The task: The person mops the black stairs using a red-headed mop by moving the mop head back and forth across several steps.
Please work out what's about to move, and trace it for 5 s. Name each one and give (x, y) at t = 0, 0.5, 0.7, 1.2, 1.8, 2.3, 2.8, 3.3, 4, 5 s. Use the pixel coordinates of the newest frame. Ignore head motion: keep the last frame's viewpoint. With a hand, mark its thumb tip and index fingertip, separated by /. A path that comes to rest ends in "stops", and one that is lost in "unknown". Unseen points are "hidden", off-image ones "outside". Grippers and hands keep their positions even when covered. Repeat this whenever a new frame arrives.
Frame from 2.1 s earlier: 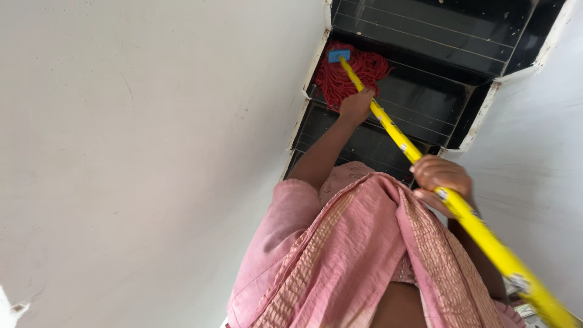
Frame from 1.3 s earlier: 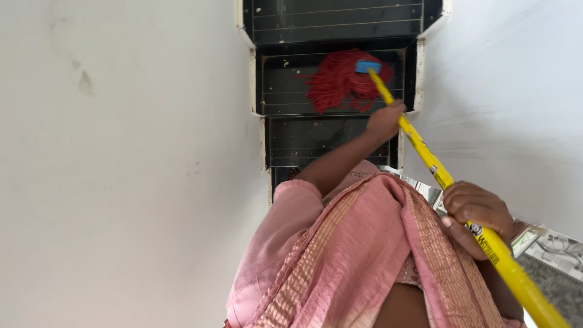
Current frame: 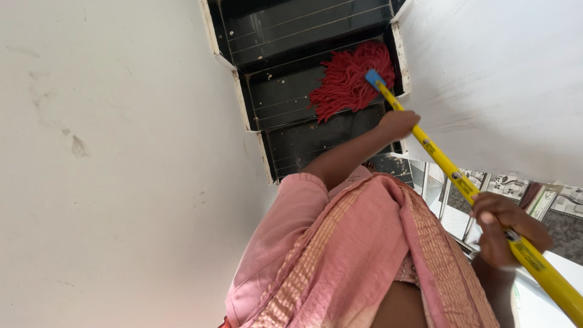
red string mop with yellow handle: (430, 147) (366, 143) (399, 131) (435, 159) (375, 152) (429, 125) (410, 160) (389, 148) (434, 127) (413, 148)
left hand: (410, 127)/(411, 125) (340, 126)/(340, 122) (376, 108)/(378, 105) (408, 140)/(411, 137) (349, 134)/(349, 132) (408, 101)/(410, 98) (383, 140)/(385, 137) (360, 131)/(361, 122) (409, 102)/(413, 98) (405, 138)/(406, 133)
right hand: (487, 213)/(489, 223) (428, 203)/(432, 202) (439, 195)/(445, 199) (483, 233)/(492, 236) (431, 224)/(437, 217) (465, 189)/(467, 192) (460, 240)/(471, 237) (450, 226)/(464, 229) (465, 185)/(477, 196) (410, 178)/(419, 179)

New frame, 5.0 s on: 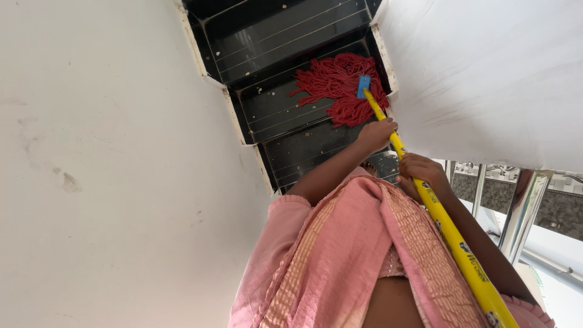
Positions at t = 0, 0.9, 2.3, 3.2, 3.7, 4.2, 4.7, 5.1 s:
red string mop with yellow handle: (399, 147) (379, 122) (367, 123) (375, 149) (360, 127) (397, 111) (399, 152) (345, 151)
left hand: (393, 136)/(394, 132) (370, 108)/(370, 104) (363, 107)/(359, 105) (370, 142)/(368, 136) (354, 114)/(349, 114) (393, 97)/(388, 94) (388, 144)/(390, 137) (337, 134)/(332, 135)
right hand: (395, 178)/(404, 179) (384, 155)/(389, 152) (374, 158)/(382, 155) (382, 182)/(392, 179) (372, 162)/(384, 159) (400, 142)/(410, 139) (403, 189)/(413, 186) (360, 187)/(366, 177)

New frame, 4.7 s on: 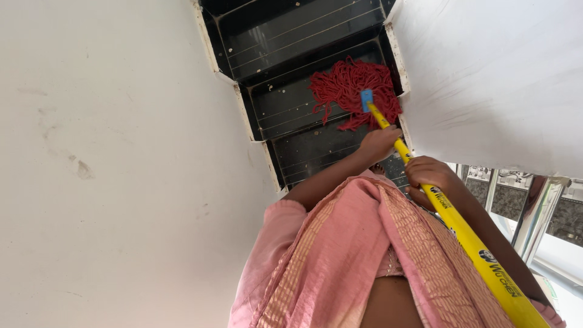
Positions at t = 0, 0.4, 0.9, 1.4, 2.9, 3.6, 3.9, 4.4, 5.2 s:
red string mop with yellow handle: (404, 153) (350, 150) (390, 111) (415, 146) (405, 122) (364, 150) (332, 148) (385, 109) (402, 159)
left hand: (395, 145)/(397, 138) (343, 133)/(338, 134) (387, 96)/(385, 92) (407, 135)/(409, 130) (397, 108)/(398, 101) (357, 138)/(358, 134) (327, 131)/(323, 131) (382, 96)/(381, 90) (390, 152)/(392, 147)
right hand: (405, 191)/(416, 188) (362, 187)/(369, 177) (390, 143)/(397, 139) (414, 178)/(426, 176) (407, 155)/(414, 152) (368, 185)/(375, 183) (341, 183)/(344, 175) (384, 141)/(390, 138) (394, 190)/(403, 188)

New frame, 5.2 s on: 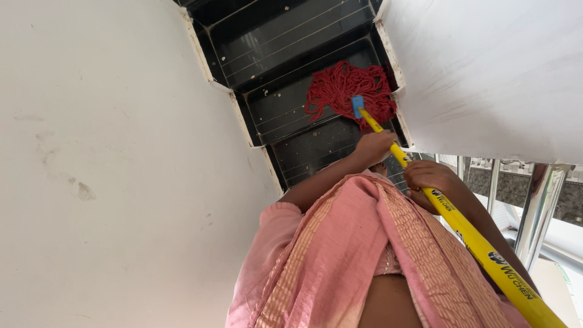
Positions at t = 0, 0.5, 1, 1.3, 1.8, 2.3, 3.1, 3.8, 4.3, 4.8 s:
red string mop with yellow handle: (402, 158) (335, 151) (384, 111) (398, 110) (407, 151) (334, 155) (392, 112) (400, 135) (346, 146) (378, 120)
left hand: (390, 151)/(391, 145) (327, 139)/(322, 141) (380, 96)/(375, 94) (396, 97)/(393, 93) (400, 142)/(402, 137) (328, 139)/(323, 140) (390, 97)/(388, 90) (393, 125)/(395, 118) (334, 132)/(331, 131) (372, 106)/(371, 100)
right hand: (396, 191)/(405, 188) (348, 178)/(352, 174) (387, 144)/(392, 139) (399, 142)/(407, 139) (405, 185)/(417, 184) (344, 190)/(351, 182) (392, 145)/(398, 142) (396, 166)/(410, 166) (357, 172)/(365, 171) (378, 151)/(383, 148)

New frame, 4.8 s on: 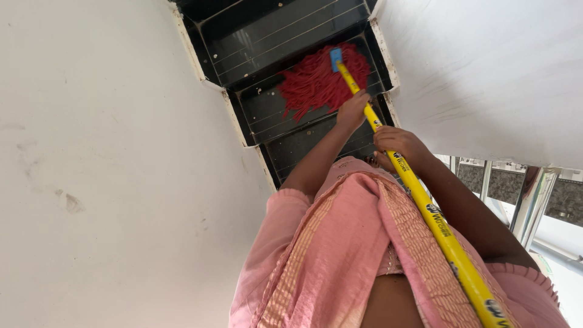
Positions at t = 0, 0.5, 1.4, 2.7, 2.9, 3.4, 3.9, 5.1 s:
red string mop with yellow handle: (375, 122) (411, 143) (347, 143) (356, 156) (338, 153) (369, 123) (422, 147) (281, 147)
left hand: (368, 107)/(367, 101) (398, 131)/(402, 127) (339, 128)/(339, 126) (346, 144)/(345, 140) (330, 138)/(328, 137) (357, 112)/(357, 106) (407, 131)/(406, 129) (280, 137)/(276, 134)
right hand: (377, 156)/(382, 153) (411, 173)/(424, 177) (354, 179)/(362, 175) (365, 193)/(373, 187) (346, 187)/(357, 181) (373, 151)/(384, 153) (429, 174)/(440, 182) (287, 180)/(295, 175)

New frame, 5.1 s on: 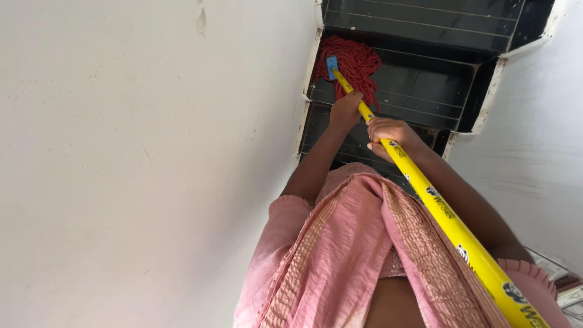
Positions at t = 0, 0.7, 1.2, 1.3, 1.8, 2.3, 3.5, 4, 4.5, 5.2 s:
red string mop with yellow handle: (367, 114) (431, 152) (388, 116) (376, 107) (381, 125) (443, 147) (395, 123) (457, 149) (415, 122) (389, 126)
left hand: (361, 105)/(360, 100) (415, 139)/(417, 135) (376, 107)/(382, 98) (367, 101)/(370, 94) (367, 114)/(369, 109) (432, 135)/(434, 132) (373, 115)/(375, 109) (434, 137)/(440, 133) (396, 111)/(402, 105) (372, 119)/(374, 113)
right hand: (366, 147)/(380, 147) (430, 178)/(442, 186) (389, 136)/(398, 140) (373, 130)/(381, 134) (386, 154)/(403, 155) (445, 170)/(453, 176) (410, 145)/(419, 150) (478, 171)/(481, 181) (428, 144)/(432, 149) (403, 155)/(410, 156)

